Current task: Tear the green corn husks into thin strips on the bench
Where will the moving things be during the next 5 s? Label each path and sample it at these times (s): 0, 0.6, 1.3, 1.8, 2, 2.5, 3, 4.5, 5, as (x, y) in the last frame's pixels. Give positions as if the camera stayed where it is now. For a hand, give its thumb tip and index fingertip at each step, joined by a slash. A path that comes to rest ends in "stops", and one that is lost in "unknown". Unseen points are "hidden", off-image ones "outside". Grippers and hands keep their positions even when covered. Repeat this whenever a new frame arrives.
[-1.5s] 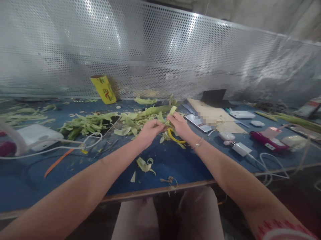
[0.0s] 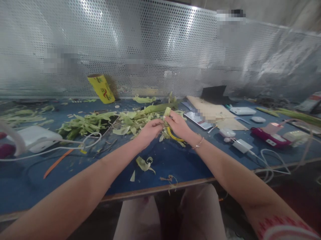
pale green corn husk piece: (166, 117) (164, 122) (158, 120) (158, 122) (157, 122) (157, 122) (161, 119) (154, 118) (160, 121)
left hand: (164, 128)/(164, 128) (163, 126)/(162, 129) (162, 124)/(160, 116) (162, 127)/(158, 120) (161, 126)/(155, 121) (163, 125)/(158, 120) (163, 129)/(165, 126) (155, 118)/(157, 122) (155, 126)/(158, 121)
right hand: (165, 116)/(166, 120) (170, 114)/(171, 113) (163, 122)/(161, 123) (163, 123)/(162, 125) (164, 123)/(160, 125) (163, 118)/(164, 123) (167, 115)/(173, 117) (161, 119)/(161, 121) (158, 125)/(164, 125)

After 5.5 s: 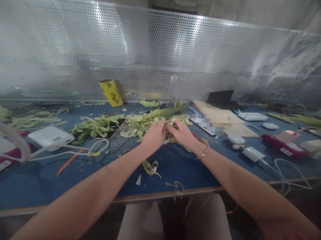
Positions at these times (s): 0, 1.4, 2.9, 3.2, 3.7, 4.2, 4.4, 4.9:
left hand: (163, 129)/(166, 126) (162, 122)/(165, 120) (162, 126)/(164, 122) (163, 124)/(166, 121) (166, 123)/(167, 122) (166, 124)/(167, 123) (167, 124)/(167, 124) (163, 126)/(165, 125)
right hand: (166, 127)/(168, 126) (165, 131)/(165, 123) (167, 124)/(168, 127) (167, 125)/(168, 130) (167, 127)/(164, 129) (169, 125)/(164, 125) (168, 126)/(163, 122) (172, 131)/(161, 123)

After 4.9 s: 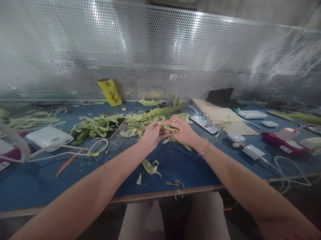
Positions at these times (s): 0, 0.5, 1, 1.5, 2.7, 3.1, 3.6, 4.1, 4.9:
left hand: (163, 125)/(165, 124) (163, 128)/(165, 124) (164, 127)/(165, 122) (163, 126)/(166, 121) (165, 124)/(166, 121) (163, 127)/(166, 122) (163, 125)/(164, 123) (161, 127)/(163, 122) (167, 131)/(168, 130)
right hand: (171, 130)/(160, 122) (168, 127)/(160, 122) (167, 125)/(163, 125) (170, 121)/(175, 128) (168, 122)/(171, 131) (168, 122)/(174, 130) (171, 124)/(170, 129) (173, 126)/(172, 119) (169, 126)/(168, 122)

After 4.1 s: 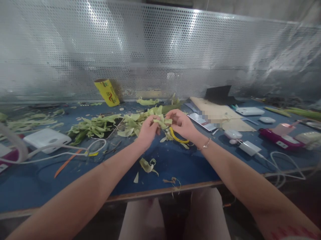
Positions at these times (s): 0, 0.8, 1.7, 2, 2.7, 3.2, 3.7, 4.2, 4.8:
pale green corn husk piece: (162, 121) (163, 125) (162, 124) (162, 123) (163, 124) (162, 123) (163, 121) (164, 121) (168, 117)
left hand: (158, 126)/(159, 121) (164, 130)/(165, 129) (163, 128)/(165, 127) (164, 129)/(166, 127) (169, 130)/(169, 122) (166, 120)/(165, 123) (165, 121)/(165, 123) (165, 120)/(164, 124) (170, 134)/(171, 136)
right hand: (170, 125)/(168, 118) (165, 124)/(164, 121) (166, 122)/(160, 124) (168, 123)/(160, 124) (167, 122)/(161, 122) (166, 122)/(162, 121) (169, 120)/(163, 120) (171, 119)/(166, 117) (167, 120)/(167, 122)

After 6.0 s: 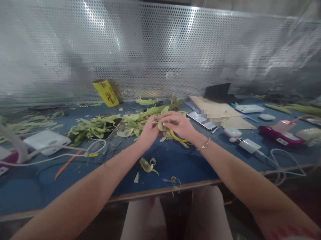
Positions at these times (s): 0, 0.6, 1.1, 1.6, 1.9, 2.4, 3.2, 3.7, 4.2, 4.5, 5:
pale green corn husk piece: (161, 123) (163, 122) (164, 124) (165, 128) (167, 127) (165, 128) (167, 125) stops
left hand: (166, 123)/(160, 122) (166, 122)/(163, 122) (168, 124)/(167, 122) (170, 125)/(170, 125) (169, 124)/(168, 126) (164, 126)/(166, 125) (164, 125)/(167, 124) (163, 124)/(166, 125) (163, 124)/(167, 123) (163, 125)/(163, 122) (164, 122)/(160, 124)
right hand: (164, 123)/(159, 123) (168, 121)/(162, 118) (166, 122)/(159, 119) (165, 125)/(157, 125) (167, 121)/(162, 120) (168, 123)/(164, 127) (171, 120)/(166, 123) (171, 122)/(165, 126) (168, 122)/(165, 120) stops

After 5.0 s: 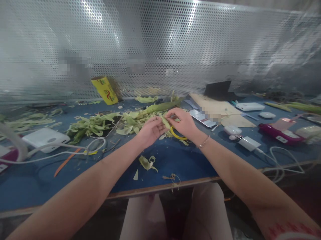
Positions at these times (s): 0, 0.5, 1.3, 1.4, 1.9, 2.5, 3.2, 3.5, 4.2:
right hand: (168, 119)/(166, 118) (167, 120)/(165, 122) (168, 119)/(168, 120) (168, 119)/(166, 120) (168, 121)/(164, 118) (173, 114)/(169, 111) (165, 121)/(162, 114) (166, 123)/(161, 117) (166, 121)/(162, 114)

